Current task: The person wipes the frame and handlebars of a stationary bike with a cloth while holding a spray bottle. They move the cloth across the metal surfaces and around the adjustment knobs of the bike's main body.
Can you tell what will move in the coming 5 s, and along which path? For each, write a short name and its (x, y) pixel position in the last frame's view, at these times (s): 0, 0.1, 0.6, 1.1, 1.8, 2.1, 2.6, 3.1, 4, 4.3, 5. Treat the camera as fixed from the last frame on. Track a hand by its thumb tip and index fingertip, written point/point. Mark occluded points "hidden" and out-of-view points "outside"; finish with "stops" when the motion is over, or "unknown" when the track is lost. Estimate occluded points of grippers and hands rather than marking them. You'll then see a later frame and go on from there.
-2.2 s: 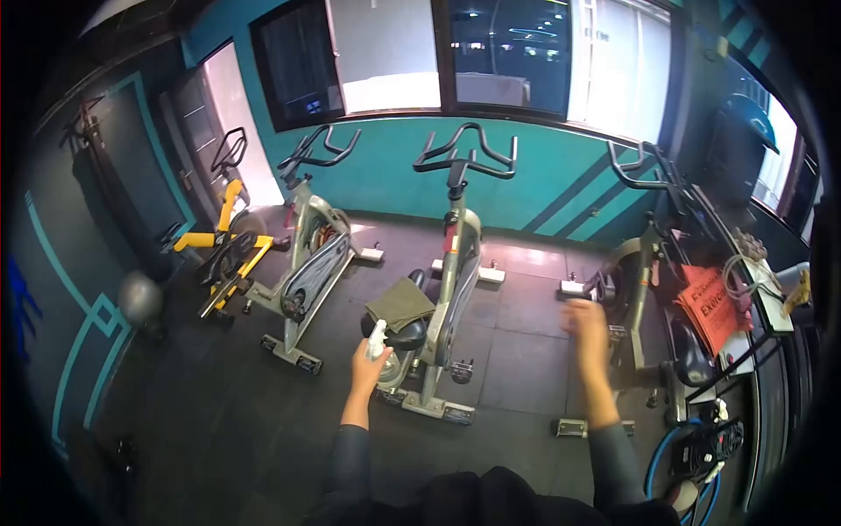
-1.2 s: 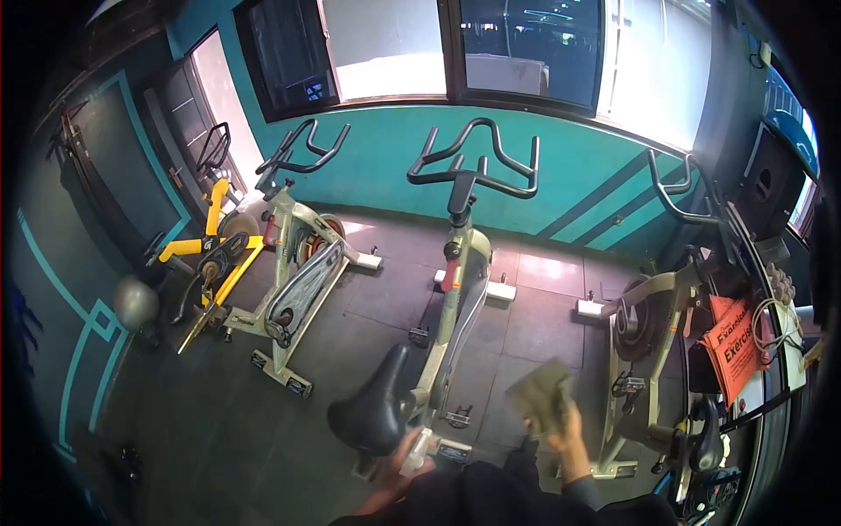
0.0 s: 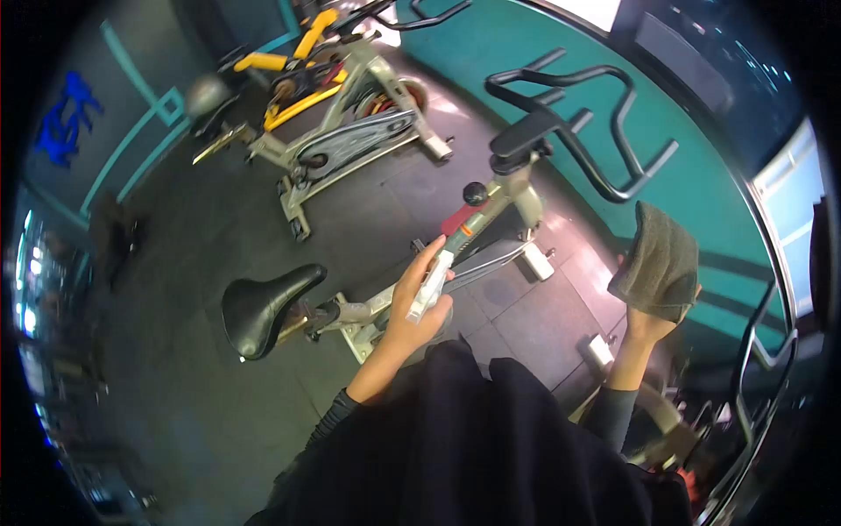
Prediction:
olive-grey cloth: (657, 266) (642, 235) (612, 177) (615, 211) (594, 247) (528, 192) (527, 211) (524, 212) (518, 193) (513, 172) (521, 190)
clear spray bottle with white nozzle: (431, 287) (429, 285) (481, 298) (506, 281) (504, 269) (494, 290) (477, 307) stops
left hand: (441, 297)/(441, 239) (438, 295)/(435, 239) (492, 289)/(485, 282) (512, 276)/(498, 266) (506, 267)/(494, 255) (503, 283)/(497, 273) (484, 298)/(483, 292) (485, 298)/(483, 285) (483, 297)/(482, 286) (485, 299)/(484, 294) (486, 299)/(484, 295)
right hand: (698, 292)/(681, 246) (689, 257)/(664, 213) (615, 197)/(612, 166) (621, 210)/(626, 204) (608, 262)/(603, 241) (522, 213)/(536, 192) (519, 223)/(529, 207) (507, 229)/(511, 212) (509, 209)/(514, 191) (497, 186)/(510, 172) (511, 205)/(513, 190)

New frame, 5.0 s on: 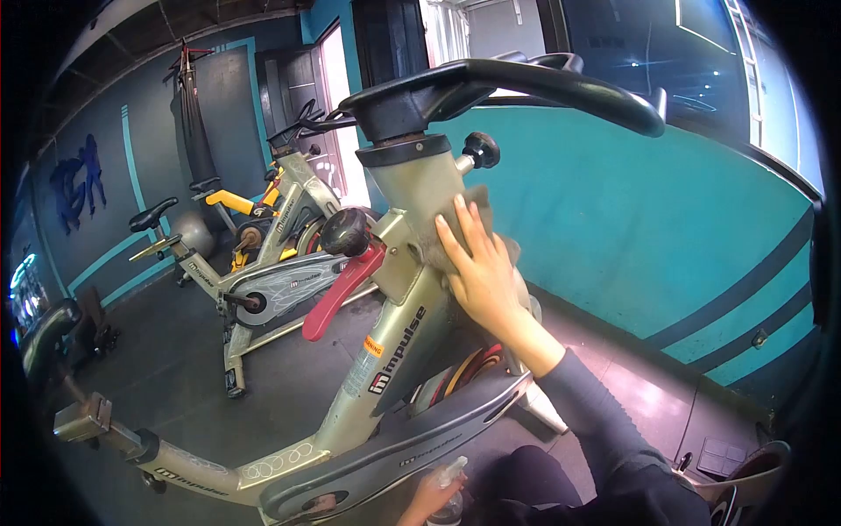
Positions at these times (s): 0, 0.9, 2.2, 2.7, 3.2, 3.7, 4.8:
olive-grey cloth: (463, 233) (460, 215) (617, 126) (604, 85) (728, 157) (622, 452) (405, 161)
clear spray bottle with white nozzle: (449, 492) (451, 489) (491, 414) (511, 361) (493, 440) (450, 467) (457, 476)
left hand: (464, 478)/(461, 472) (459, 481)/(459, 461) (488, 400)/(512, 394) (511, 368)/(530, 356) (483, 427)/(495, 399) (430, 490)/(416, 402) (467, 484)/(470, 470)
right hand: (454, 274)/(438, 220) (462, 259)/(443, 221) (621, 106)/(594, 98) (612, 105)/(600, 82) (754, 161)/(739, 127) (645, 447)/(634, 432) (394, 204)/(402, 141)

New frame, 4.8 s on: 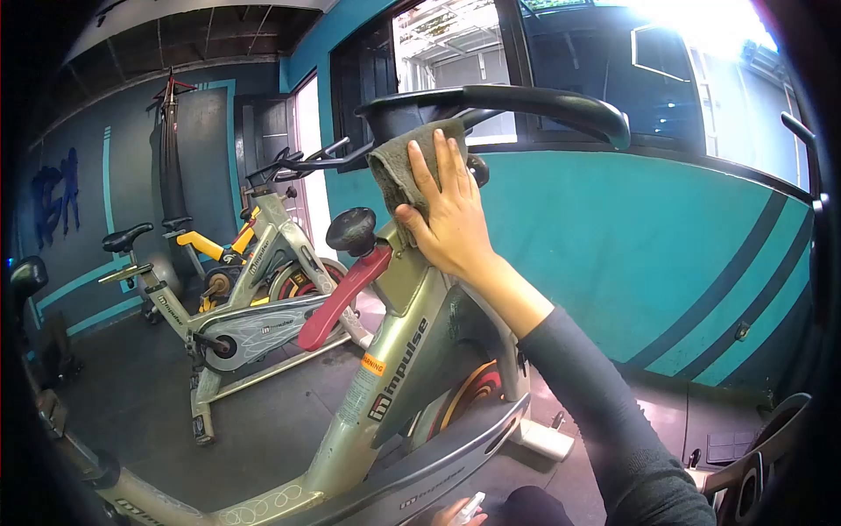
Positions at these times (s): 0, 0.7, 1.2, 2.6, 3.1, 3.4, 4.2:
olive-grey cloth: (414, 164) (418, 203) (418, 208) (446, 266) (423, 224) (457, 271) (454, 272)
right hand: (401, 207)/(414, 145) (413, 230)/(419, 172) (424, 239)/(410, 185) (463, 279)/(445, 252) (446, 245)/(428, 209) (469, 284)/(453, 254) (467, 287)/(451, 263)

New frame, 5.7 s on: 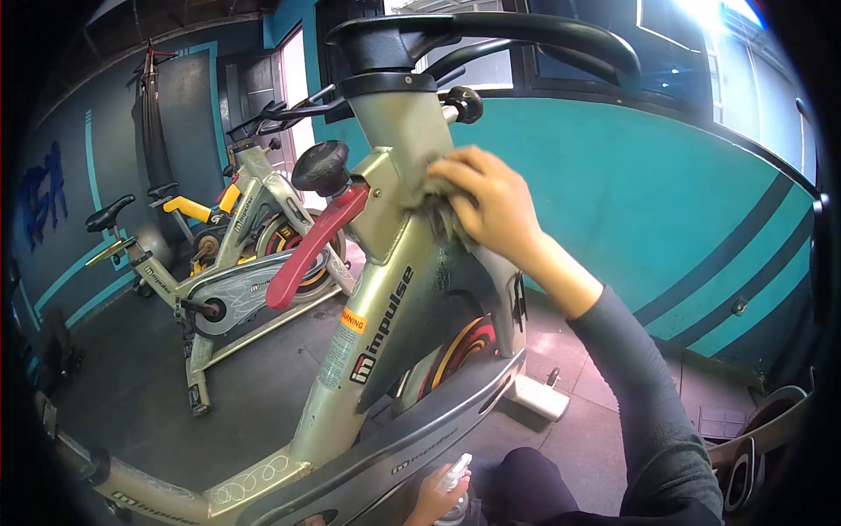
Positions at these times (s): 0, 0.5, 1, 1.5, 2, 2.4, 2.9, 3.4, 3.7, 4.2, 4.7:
olive-grey cloth: (438, 195) (394, 121) (451, 212) (425, 172) (409, 128) (447, 207) (391, 118) (454, 215) (386, 120) (443, 212) (447, 209)
right hand: (455, 194)/(438, 172) (422, 128)/(399, 102) (472, 223)/(450, 201) (452, 180)/(432, 153) (434, 141)/(414, 116) (471, 205)/(452, 189) (424, 130)/(400, 97) (474, 225)/(453, 202) (419, 130)/(390, 98) (465, 214)/(442, 195) (476, 208)/(456, 191)

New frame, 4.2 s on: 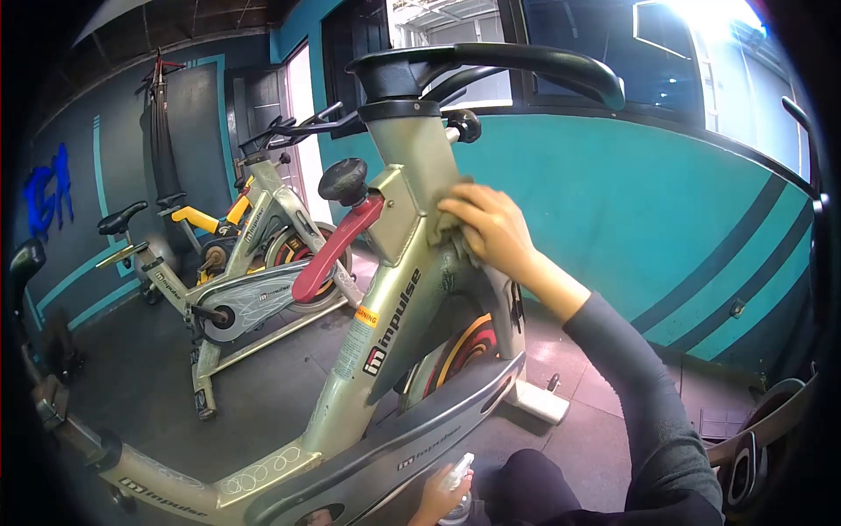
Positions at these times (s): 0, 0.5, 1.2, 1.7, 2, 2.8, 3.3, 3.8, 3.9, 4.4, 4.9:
olive-grey cloth: (447, 221) (451, 218) (430, 178) (427, 168) (427, 177) (477, 234) (422, 141) (471, 233) (474, 244) (477, 193) (444, 192)
right hand: (466, 223)/(446, 206) (476, 218)/(458, 203) (456, 196)/(436, 167) (446, 182)/(426, 155) (452, 211)/(430, 172) (494, 240)/(483, 199) (407, 188)/(414, 132) (467, 269)/(457, 226) (470, 277)/(463, 234) (492, 211)/(482, 147) (431, 229)/(430, 175)

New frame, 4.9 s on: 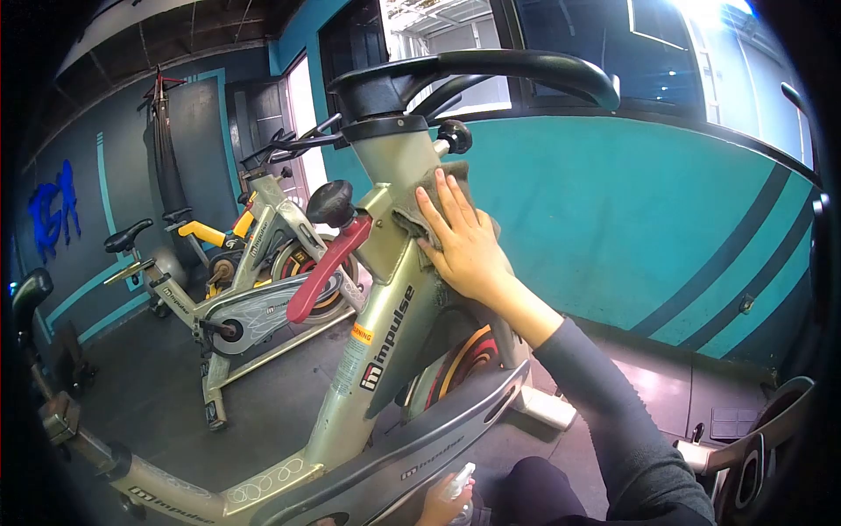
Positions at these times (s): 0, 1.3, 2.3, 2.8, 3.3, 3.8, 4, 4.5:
olive-grey cloth: (434, 208) (397, 140) (574, 367) (641, 408) (573, 279) (469, 274) (460, 328) (446, 244)
clear spray bottle with white nozzle: (460, 493) (460, 493) (463, 501) (488, 426) (472, 482) (464, 485) stops
left hand: (468, 488)/(471, 475) (466, 486)/(467, 471) (476, 495)/(479, 463) (489, 415)/(479, 364) (480, 475)/(478, 436) (475, 479)/(472, 452) stops
right hand: (423, 245)/(418, 191) (403, 176)/(390, 123) (579, 375)/(570, 354) (670, 399)/(648, 384) (567, 296)/(572, 249) (460, 307)/(445, 266) (455, 350)/(436, 324) (467, 271)/(440, 236)

